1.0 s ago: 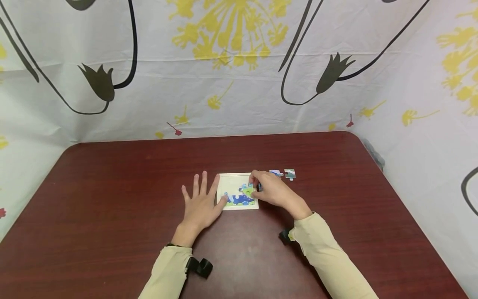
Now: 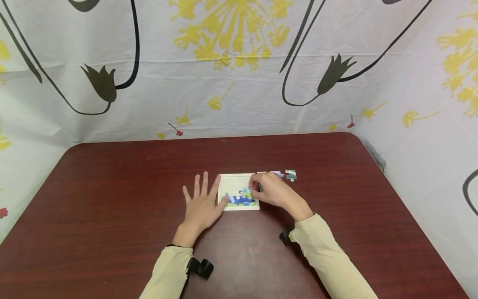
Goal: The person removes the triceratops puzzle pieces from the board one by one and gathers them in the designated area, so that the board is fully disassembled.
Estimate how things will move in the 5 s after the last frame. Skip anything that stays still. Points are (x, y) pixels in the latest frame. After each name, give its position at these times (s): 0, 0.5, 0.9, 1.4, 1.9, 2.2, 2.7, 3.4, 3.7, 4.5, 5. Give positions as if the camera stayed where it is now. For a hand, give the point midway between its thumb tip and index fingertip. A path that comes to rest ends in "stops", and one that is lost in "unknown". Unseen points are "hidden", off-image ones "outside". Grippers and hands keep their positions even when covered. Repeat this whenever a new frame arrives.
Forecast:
green and light blue puzzle piece: (247, 193) (248, 192) (265, 178) (288, 179) (294, 184) stops
right hand: (255, 192) (254, 195) (272, 181) (296, 180) (302, 184) (302, 186) (301, 186) (285, 180) (255, 187) (234, 203) (234, 202)

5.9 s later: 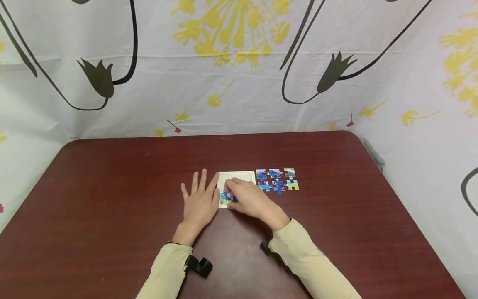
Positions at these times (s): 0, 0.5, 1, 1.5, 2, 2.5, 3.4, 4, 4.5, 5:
blue and green corner puzzle piece with dinosaur tail: (226, 198) (226, 198) (251, 184) (264, 195) (264, 200) (264, 201) hidden hidden hidden hidden
right hand: (232, 200) (232, 201) (259, 186) (273, 198) (272, 203) (272, 202) (247, 198) stops

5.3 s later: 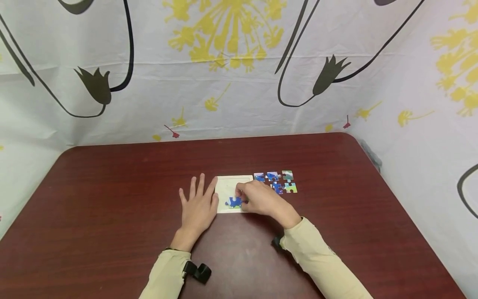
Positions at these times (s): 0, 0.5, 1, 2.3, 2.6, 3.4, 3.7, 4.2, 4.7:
dark blue edge puzzle piece with dinosaur legs: (235, 203) (239, 194) (272, 194) (280, 204) stops
right hand: (245, 202) (252, 194) (281, 194) (291, 204) (291, 205) (282, 200) (259, 202) (253, 204) (253, 204)

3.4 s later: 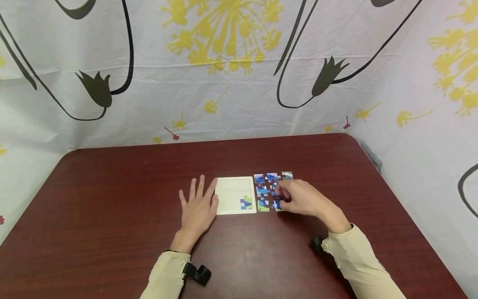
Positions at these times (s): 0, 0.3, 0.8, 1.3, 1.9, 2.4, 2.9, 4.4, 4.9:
green and blue corner puzzle piece with dinosaur snout: (246, 203) (246, 203) (246, 202) (246, 202) (246, 202) (262, 194) (294, 199) (297, 204) (297, 204)
right hand: (282, 201) (258, 203) (253, 205) (252, 205) (253, 205) (269, 197) (302, 201) (325, 171) (327, 177)

